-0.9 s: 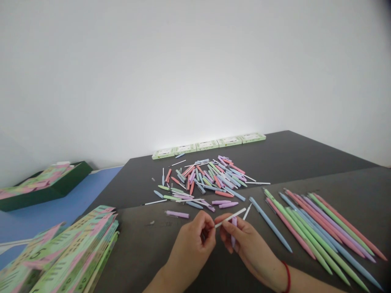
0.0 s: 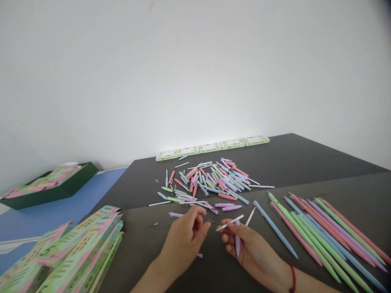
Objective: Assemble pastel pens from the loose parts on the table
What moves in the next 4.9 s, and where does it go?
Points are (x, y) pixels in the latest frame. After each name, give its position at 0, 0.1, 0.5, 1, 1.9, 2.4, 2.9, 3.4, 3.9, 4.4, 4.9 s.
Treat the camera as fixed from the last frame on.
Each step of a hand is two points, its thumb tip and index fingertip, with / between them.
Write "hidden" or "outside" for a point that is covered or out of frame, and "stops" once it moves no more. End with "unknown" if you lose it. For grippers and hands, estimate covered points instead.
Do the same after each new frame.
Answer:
white pen refill: (230, 223) (231, 221) (229, 223) (227, 253) (229, 247) (224, 247) (212, 228) (211, 225) hidden hidden hidden
purple pointed front pen barrel: (238, 239) (238, 237) (239, 238) (242, 259) (246, 251) (239, 246) (240, 225) (238, 223) (235, 238) (236, 230) (234, 235)
purple rear pen barrel: (179, 215) (179, 215) (192, 214) (203, 228) (200, 231) hidden hidden hidden (217, 239) (214, 234) (214, 235)
tiny metal pen spring: (220, 229) (220, 226) (224, 236) (249, 280) (252, 263) (235, 242) (224, 227) (223, 224) hidden hidden hidden
left hand: (206, 225)/(206, 219) (195, 221)/(198, 217) (196, 216)/(198, 218) (205, 233)/(214, 225) (203, 237)/(210, 234) (217, 250)/(219, 256) (206, 230)/(206, 239) (204, 228)/(204, 236) (222, 242)/(222, 244) (214, 236)/(214, 241) (215, 238)/(216, 236)
right hand: (228, 222)/(223, 224) (229, 220)/(225, 222) (228, 222)/(223, 228) (225, 247)/(221, 265) (230, 245)/(225, 264) (222, 239)/(226, 255) (234, 225)/(228, 230) (239, 226)/(237, 230) (228, 240)/(228, 241) (236, 232)/(234, 236) (229, 232)/(234, 243)

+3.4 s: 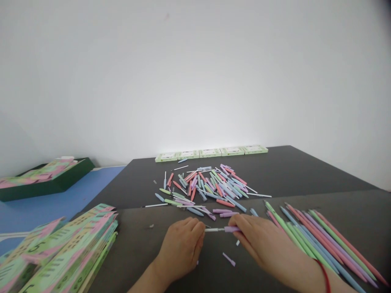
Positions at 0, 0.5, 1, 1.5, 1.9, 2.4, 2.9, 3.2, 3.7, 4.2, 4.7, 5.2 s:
purple pointed front pen barrel: (236, 230) (232, 245) (234, 237) (231, 242) (230, 242) (232, 242) (229, 249) (227, 252) (222, 241) (213, 256) (223, 240) (233, 229)
purple rear pen barrel: hidden (216, 244) (214, 238) (213, 240) (212, 240) (212, 240) (214, 244) (215, 246) (207, 228) (191, 237) (197, 229) (214, 227)
left hand: (202, 233)/(202, 241) (219, 249)/(219, 250) (211, 242)/(211, 247) (211, 244)/(213, 243) (212, 244)/(212, 242) (212, 245)/(212, 239) (210, 245)/(213, 241) (208, 247)/(216, 241) (204, 232)/(210, 215) (185, 217)/(187, 233) (185, 215)/(190, 222) (198, 218)/(201, 225)
right hand: (237, 233)/(235, 237) (225, 247)/(225, 247) (234, 239)/(232, 243) (226, 238)/(231, 250) (225, 239)/(232, 254) (223, 244)/(227, 248) (223, 242)/(229, 258) (222, 245)/(225, 263) (218, 240)/(221, 259) (209, 255)/(208, 275) (217, 246)/(210, 240) (225, 235)/(222, 230)

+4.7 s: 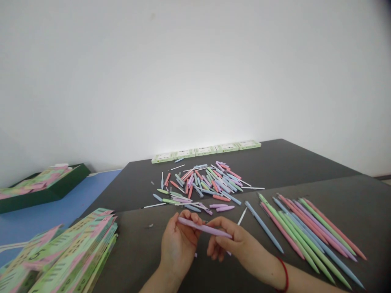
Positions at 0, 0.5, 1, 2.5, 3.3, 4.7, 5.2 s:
purple pointed front pen barrel: (219, 233) (228, 222) (232, 213) (235, 216) (226, 234) (229, 234) (225, 235)
purple rear pen barrel: (191, 224) (204, 222) (203, 215) (214, 222) (211, 234) stops
left hand: (182, 212)/(187, 219) (194, 214)/(198, 221) (187, 208)/(186, 214) (206, 228)/(210, 231) (211, 238)/(213, 238) (210, 238)/(212, 238) (209, 236)/(211, 235)
right hand: (212, 239)/(206, 234) (220, 227)/(216, 224) (226, 212)/(221, 211) (225, 216)/(222, 218) (222, 234)/(225, 238) (218, 239)/(223, 237) (218, 236)/(222, 236)

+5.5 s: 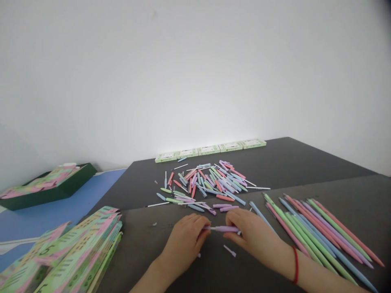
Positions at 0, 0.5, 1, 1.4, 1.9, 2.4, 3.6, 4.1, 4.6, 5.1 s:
white pen refill: (209, 229) (204, 220) (210, 224) (211, 225) (215, 223) (217, 230) (220, 226) (223, 229) (221, 221) (217, 228)
purple pointed front pen barrel: (230, 230) (233, 225) (236, 220) (235, 221) (239, 217) (232, 229) (231, 233) (231, 228) (239, 219) (237, 229)
purple rear pen barrel: (203, 228) (193, 219) (200, 223) (199, 223) (175, 218) (185, 227) (215, 244) (200, 223) (193, 218) (193, 224)
small purple pen plunger: (230, 251) (230, 251) (230, 251) (230, 251) (230, 251) (230, 251) (226, 247) (205, 223) hidden hidden
left hand: (207, 231)/(210, 231) (198, 222)/(201, 221) (203, 226)/(207, 226) (202, 227)/(205, 225) (177, 219)/(182, 215) (187, 228)/(194, 226) (219, 248)/(222, 246) (204, 225)/(206, 225) (194, 220)/(197, 220) (196, 226)/(199, 223)
right hand: (227, 233)/(229, 231) (235, 228)/(230, 226) (232, 221)/(233, 227) (228, 226)/(239, 233) (231, 221)/(244, 229) (229, 228)/(231, 231) (223, 239)/(231, 250) (232, 232)/(231, 230) (237, 221)/(239, 225) (237, 229)/(239, 233)

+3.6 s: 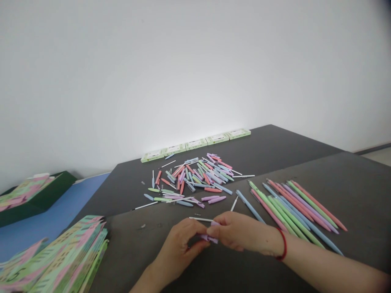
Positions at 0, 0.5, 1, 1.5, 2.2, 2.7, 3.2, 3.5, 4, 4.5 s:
white pen refill: (206, 220) (212, 220) (209, 214) (205, 221) (212, 237) (209, 237) (198, 219) (204, 224) hidden hidden
purple pointed front pen barrel: (218, 225) (220, 219) (226, 210) (223, 220) (230, 233) (222, 230) (224, 216) (218, 222) (217, 229) (217, 235)
purple rear pen barrel: (203, 237) (187, 219) (181, 215) (181, 221) (187, 227) (188, 224) (189, 221) (197, 225) (201, 230) (200, 229)
small purple pen plunger: (213, 239) (193, 219) hidden hidden hidden hidden hidden hidden hidden hidden
left hand: (207, 241)/(210, 237) (191, 221)/(194, 220) (182, 217)/(185, 216) (184, 223)/(187, 220) (190, 230)/(195, 227) (203, 237)/(208, 236) (192, 223)/(197, 221) (200, 229)/(204, 226) (206, 235)/(207, 231) (209, 238)/(211, 240)
right hand: (210, 232)/(218, 240) (221, 222)/(220, 221) (224, 212)/(226, 215) (223, 220)/(226, 223) (232, 243)/(236, 245) (221, 234)/(224, 239) (223, 216)/(224, 222) (217, 225)/(215, 228) (215, 234)/(215, 231) (214, 242)/(217, 244)

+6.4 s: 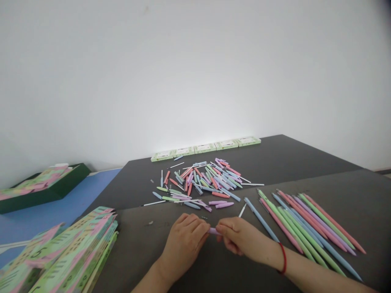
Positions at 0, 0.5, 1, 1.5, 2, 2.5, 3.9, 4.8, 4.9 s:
purple pointed front pen barrel: (222, 234) (223, 234) (219, 234) (207, 239) (201, 239) (205, 246) (205, 249) (216, 240) (215, 236)
purple rear pen barrel: (210, 230) (211, 232) (208, 232) (184, 222) (176, 224) (180, 227) (189, 236) (196, 217) (196, 216)
left hand: (209, 231)/(210, 232) (209, 234)/(210, 236) (206, 233)/(212, 233) (179, 207)/(185, 220) (167, 207)/(171, 222) (172, 208)/(175, 227) (181, 221)/(192, 238) (188, 206)/(190, 208) (187, 206)/(189, 208)
right hand: (217, 229)/(220, 243) (216, 234)/(220, 242) (216, 236)/(220, 241) (208, 249)/(213, 257) (211, 227)/(204, 245) (207, 242)/(205, 260) (209, 258)/(210, 270) (211, 235)/(207, 249) (211, 233)/(208, 246)

